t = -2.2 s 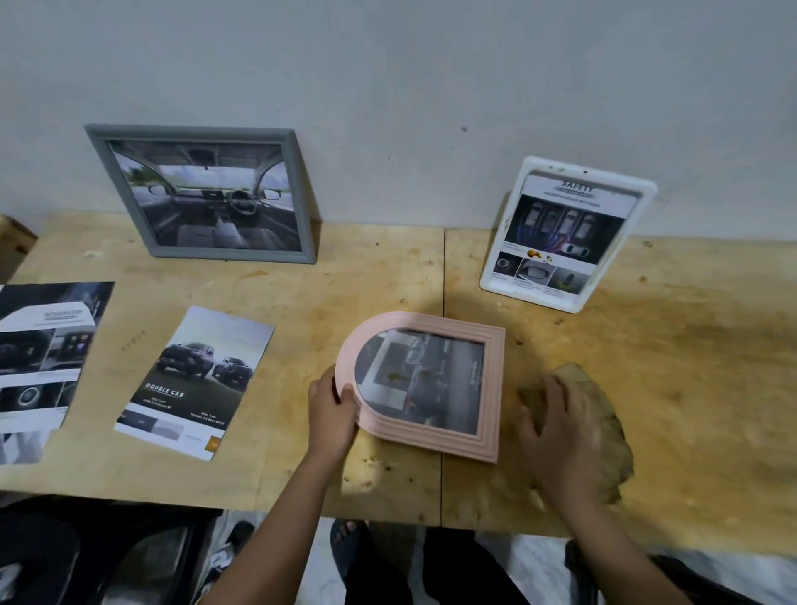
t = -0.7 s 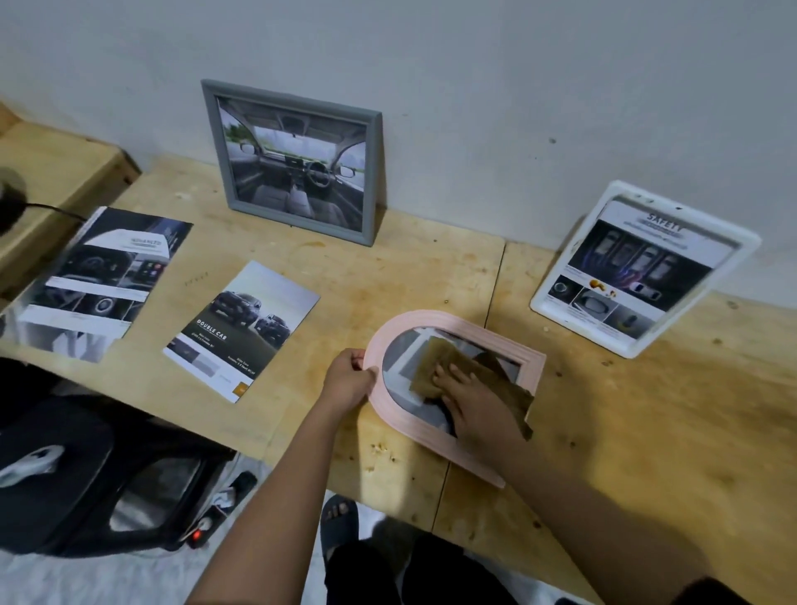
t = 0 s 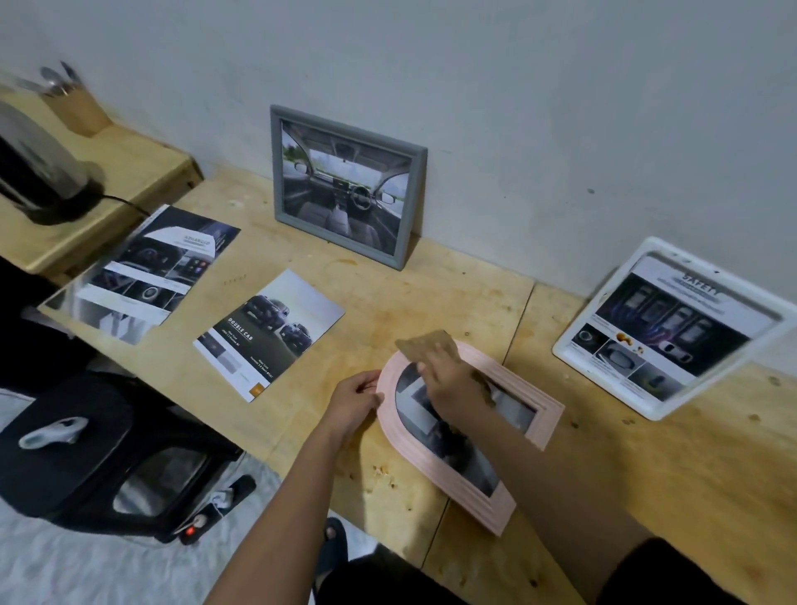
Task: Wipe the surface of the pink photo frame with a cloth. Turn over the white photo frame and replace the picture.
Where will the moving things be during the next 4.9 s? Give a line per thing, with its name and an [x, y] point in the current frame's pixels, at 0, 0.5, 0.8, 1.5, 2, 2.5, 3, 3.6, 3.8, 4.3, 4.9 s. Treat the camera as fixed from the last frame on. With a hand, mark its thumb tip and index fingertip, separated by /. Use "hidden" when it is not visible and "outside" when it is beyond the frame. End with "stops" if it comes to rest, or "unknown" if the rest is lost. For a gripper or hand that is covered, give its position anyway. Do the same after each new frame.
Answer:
pink arched photo frame: [466, 428] [463, 427] [459, 423] [469, 373] [486, 244] [474, 235] stops
brown cloth: [436, 362] [465, 442] [705, 486] [654, 509] stops
white photo frame: [673, 327] [673, 327] [673, 327] [673, 327] [673, 327] [673, 327] [660, 330] [590, 342] [506, 374] [413, 423] [414, 424]
brown backing board with stand: hidden hidden hidden hidden hidden hidden hidden [601, 347] [506, 374] [414, 423] [415, 427]
left hand: [376, 402]/[385, 379] [374, 405]/[385, 381] [375, 398]/[389, 380] [425, 295]/[439, 278] [476, 155]/[493, 148] [467, 164]/[481, 153] [659, 242]/[656, 256] [579, 235]/[589, 236] [469, 270]/[484, 271] [388, 348]/[400, 341] [374, 458]/[344, 378]
right hand: [422, 361]/[410, 343] [468, 428]/[454, 429] [663, 463]/[649, 438] [515, 370]/[525, 338] [515, 269]/[532, 259] [520, 285]/[536, 278] [661, 416]/[684, 401] [626, 444]/[636, 449] [545, 466]/[549, 471] [435, 515]/[439, 516] [383, 402]/[392, 342]

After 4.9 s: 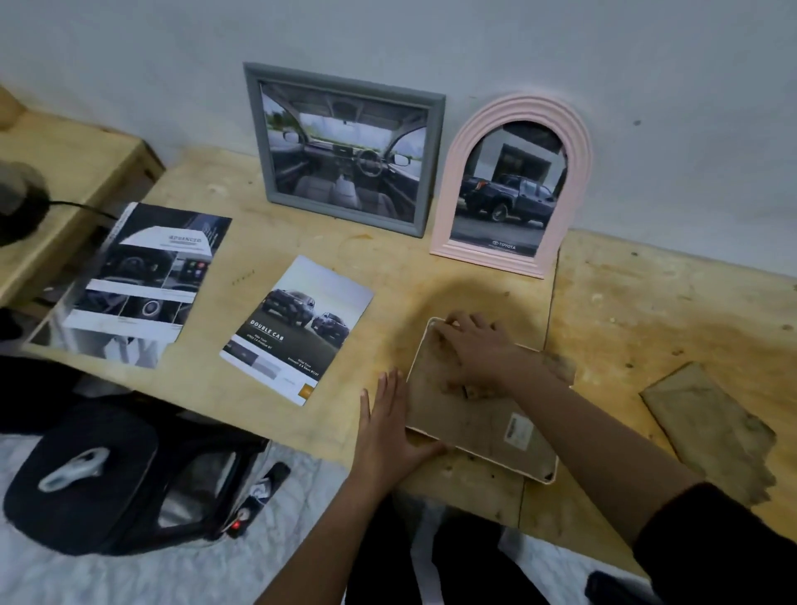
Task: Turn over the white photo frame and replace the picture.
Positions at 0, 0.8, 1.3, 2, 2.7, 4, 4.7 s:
brown backing board with stand: [483, 402] [485, 408] [488, 407] [484, 400] [675, 393] outside outside
left hand: [454, 441]/[397, 366] [450, 440]/[396, 367] [454, 431]/[403, 375] [455, 431]/[409, 383] [456, 439]/[399, 373] stops
right hand: [442, 382]/[435, 318] [441, 384]/[412, 327] [430, 364]/[421, 340] [439, 373]/[432, 356] [741, 431]/[735, 418] [508, 408]/[548, 352] [514, 414]/[539, 366]

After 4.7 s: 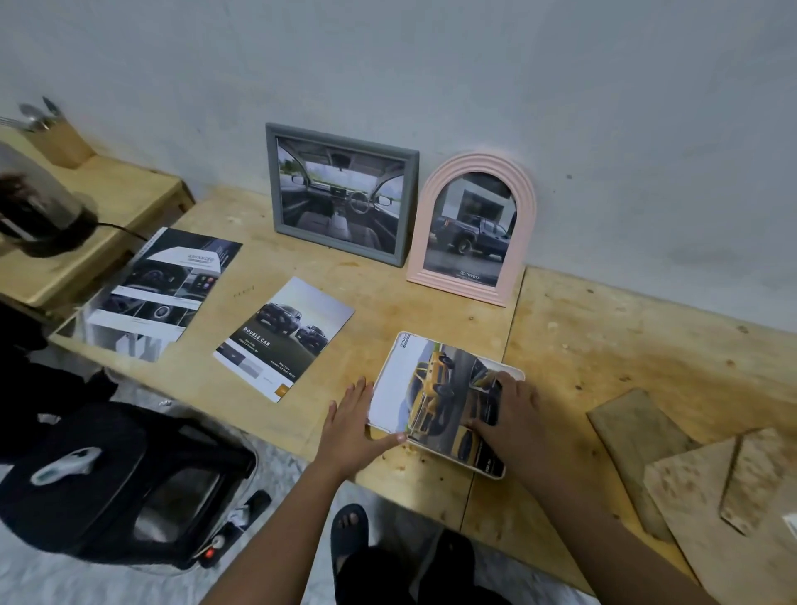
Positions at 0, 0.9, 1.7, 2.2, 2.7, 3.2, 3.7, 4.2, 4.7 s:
white photo frame: [446, 404] [426, 396] stops
safety and yellow truck picture: [445, 403] [294, 303] [166, 288] [158, 291] stops
Double Cab car picture: [284, 338] [284, 338] [284, 338] [285, 338] [299, 332] [412, 284] [448, 402] [449, 406] [413, 395]
left hand: [411, 432]/[370, 377] [283, 352]/[266, 338] [108, 303]/[122, 293] [219, 312]/[227, 295] [256, 323]/[258, 319] [373, 252]/[394, 266] [390, 390]/[384, 366] [422, 399]/[429, 367] [636, 431]/[628, 406]
right hand: [464, 419]/[490, 377] [307, 336]/[341, 305] [153, 322]/[160, 321] [305, 318]/[315, 323] [293, 333]/[292, 323] [430, 324]/[408, 282] [429, 458]/[423, 429] [433, 432]/[434, 416] outside

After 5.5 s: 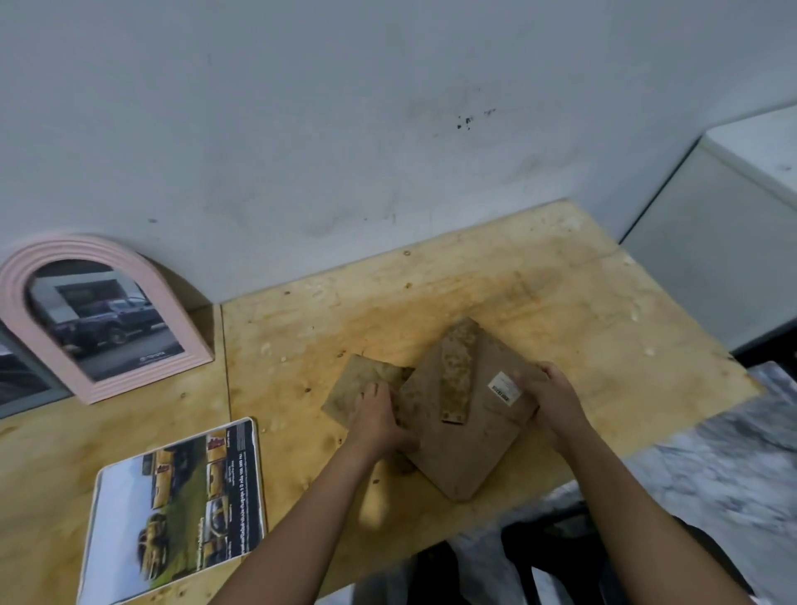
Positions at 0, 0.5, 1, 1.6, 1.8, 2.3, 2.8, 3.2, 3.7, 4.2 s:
brown cloth: [364, 393] [374, 398] [385, 403] stops
white photo frame: [174, 514] [174, 514] [174, 514] [174, 514] [174, 514] [174, 514] [174, 514] [182, 514] [185, 509] [197, 502]
brown backing board with stand: [466, 409] [354, 402] [207, 486] [200, 541] [143, 527] [171, 526] [164, 519] [173, 517] [175, 514] [186, 506]
left hand: [420, 436]/[394, 394] [274, 387]/[271, 347] [133, 566]/[94, 549] [66, 536]/[86, 512] [84, 506]/[88, 479] [108, 576]/[113, 559] [122, 578]/[138, 597] [79, 590]/[86, 587] [110, 578]/outside [132, 571]/[93, 565]
right hand: [513, 374]/[519, 372] [341, 319]/[363, 300] [263, 436]/[288, 410] [139, 458]/[133, 447] [48, 458]/[46, 441] [212, 458]/[222, 448] [205, 441]/[226, 428] [212, 441]/[231, 430] [244, 509]/[251, 470] [236, 534]/[257, 477]

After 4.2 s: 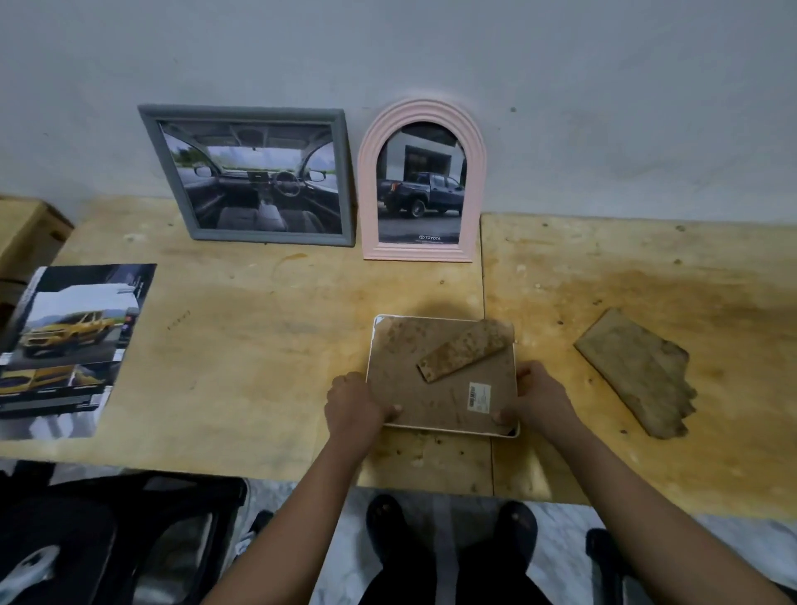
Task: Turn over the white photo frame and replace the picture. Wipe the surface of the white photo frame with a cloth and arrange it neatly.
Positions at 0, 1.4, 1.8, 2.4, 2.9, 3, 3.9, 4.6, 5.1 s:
brown cloth: [639, 371] [639, 371] [639, 371] [639, 371] [639, 371] [639, 371] [545, 321] [418, 350] [425, 363]
white photo frame: [443, 375] [441, 378] [442, 376] [474, 293] [470, 352] stops
brown backing board with stand: [443, 375] [443, 377] [442, 375] [471, 307] hidden hidden hidden hidden hidden
left hand: [401, 405]/[365, 387] [410, 385]/[418, 328] [366, 339]/[369, 340] [381, 306]/[385, 295] [378, 376]/[394, 361] [381, 380]/[397, 364] [406, 398]/[395, 380] [395, 394]/[391, 385] [364, 342]/[365, 337]
right hand: [494, 417]/[513, 379] [496, 410]/[476, 354] [492, 363]/[513, 356] [520, 310]/[559, 292] [546, 408]/[542, 370] [578, 405]/[559, 368] [505, 309]/[504, 288] [392, 375]/[378, 367] [383, 370]/[408, 333]

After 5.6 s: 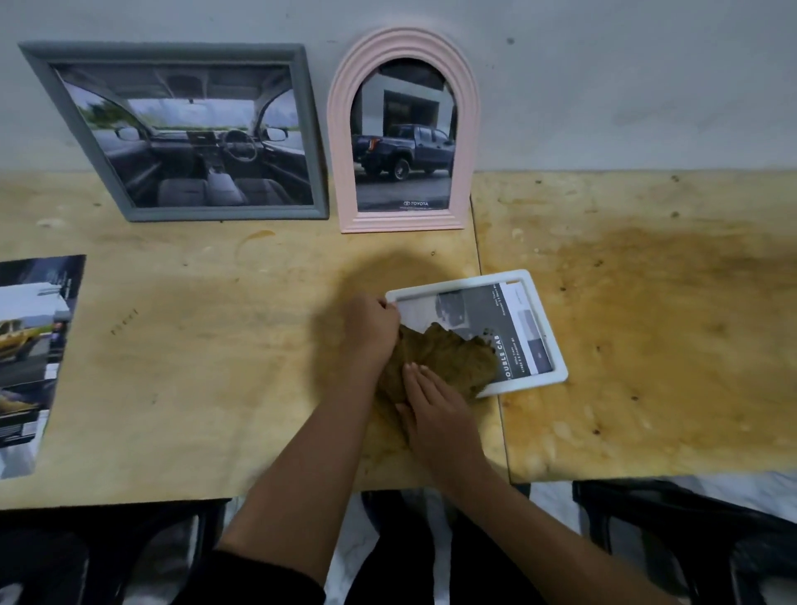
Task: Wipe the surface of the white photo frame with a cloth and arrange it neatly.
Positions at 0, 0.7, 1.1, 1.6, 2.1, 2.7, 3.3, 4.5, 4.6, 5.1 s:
brown cloth: [440, 364] [523, 349] [537, 323] [440, 366] [504, 367] [502, 371] [562, 350] [554, 269] [550, 250] [451, 271]
white photo frame: [476, 339] [469, 333] [475, 332] [480, 331] [473, 317] [471, 312] [476, 323] [493, 317] stops
Double Cab car picture: [479, 328] [466, 330] [472, 332] [485, 326] [472, 312] [471, 310] [476, 322] [489, 317] [491, 318] [511, 303]
left hand: [389, 300]/[393, 316] [389, 309]/[388, 316] [397, 308]/[394, 319] [395, 310]/[391, 315] [386, 310]/[379, 327] [386, 314]/[380, 317] [405, 330]/[392, 328] [417, 332]/[394, 306] [422, 332]/[395, 306] [424, 333]/[400, 311]
right hand: [399, 399]/[404, 379] [538, 398]/[509, 372] [545, 332]/[531, 322] [432, 424]/[417, 414] [526, 431]/[488, 407] [481, 411]/[452, 389] [537, 366]/[522, 359] [547, 298]/[542, 277] [541, 275]/[534, 258] [449, 294]/[430, 286]

